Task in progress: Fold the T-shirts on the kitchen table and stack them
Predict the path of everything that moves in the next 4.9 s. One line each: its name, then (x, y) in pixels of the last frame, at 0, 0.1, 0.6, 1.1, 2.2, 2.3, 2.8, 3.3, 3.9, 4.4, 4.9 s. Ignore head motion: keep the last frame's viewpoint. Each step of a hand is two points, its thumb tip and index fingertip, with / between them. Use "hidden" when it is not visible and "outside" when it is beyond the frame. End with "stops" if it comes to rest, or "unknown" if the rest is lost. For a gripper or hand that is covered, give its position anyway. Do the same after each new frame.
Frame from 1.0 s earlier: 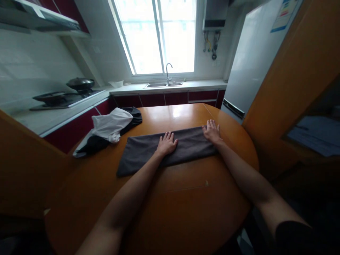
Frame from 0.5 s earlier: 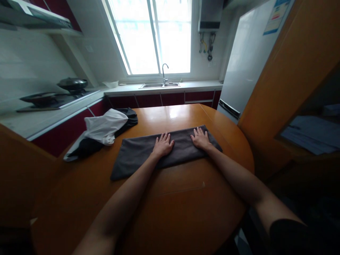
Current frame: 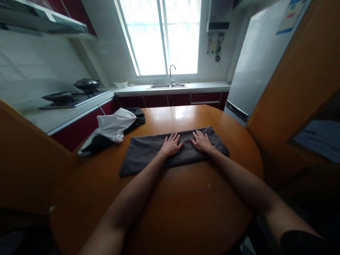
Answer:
dark gray T-shirt: (177, 150) (177, 150) (177, 150) (177, 150) (177, 150) (177, 150) (177, 150) (177, 150) (177, 150) (181, 149) (183, 148)
left hand: (184, 142)/(180, 135) (184, 142)/(180, 135) (180, 140)/(176, 134) (149, 143)/(144, 138) (176, 142)/(175, 135) (176, 142)/(175, 135) (175, 142)/(174, 136) (163, 136)/(163, 130) (129, 153)/(126, 153) (135, 149)/(133, 148) (145, 129)/(146, 119)

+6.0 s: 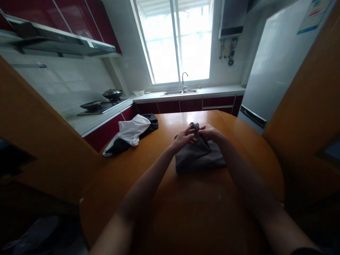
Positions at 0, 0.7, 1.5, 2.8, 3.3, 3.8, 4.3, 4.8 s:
dark gray T-shirt: (201, 152) (210, 148) (211, 149) (210, 148) (211, 150) (210, 145) (209, 148) (212, 151)
left hand: (196, 134)/(194, 124) (200, 151)/(202, 145) (200, 148)/(200, 143) (201, 146)/(204, 144) (203, 147)/(206, 142) (239, 153)/(233, 140) (241, 156)/(234, 142) (208, 141)/(207, 134)
right hand: (196, 134)/(197, 134) (220, 137)/(222, 137) (223, 138)/(224, 138) (219, 132)/(222, 131) (218, 133)/(223, 135) stops

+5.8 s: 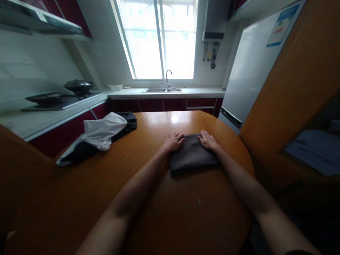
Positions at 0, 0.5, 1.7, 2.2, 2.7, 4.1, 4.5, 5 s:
dark gray T-shirt: (194, 152) (194, 152) (194, 152) (194, 152) (194, 152) (190, 149) (191, 148) (213, 133)
left hand: (185, 139)/(183, 134) (185, 166)/(187, 156) (187, 156)/(190, 148) (186, 144)/(184, 137) (182, 141)/(180, 135) (185, 173)/(187, 156) (183, 170)/(189, 159) (211, 150)/(212, 141)
right hand: (198, 136)/(201, 131) (198, 137)/(200, 131) (198, 137)/(201, 131) (198, 137)/(201, 131) (202, 132)/(205, 125) (193, 160)/(193, 147) (194, 168)/(192, 155) (217, 148)/(213, 139)

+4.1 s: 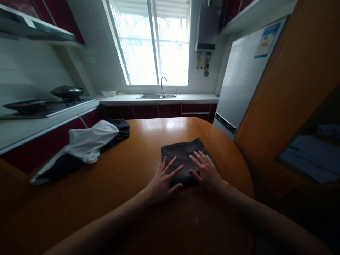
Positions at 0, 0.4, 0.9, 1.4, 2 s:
dark gray T-shirt: (186, 160) (188, 159) (209, 141) (213, 136) (213, 140)
left hand: (181, 186)/(184, 168) (180, 183)/(185, 170) (208, 159)/(209, 149) (215, 154)/(216, 144) (155, 156)/(155, 151)
right hand: (189, 171)/(189, 156) (191, 180)/(188, 165) (214, 156)/(210, 147) (221, 148)/(218, 141) (174, 150)/(173, 143)

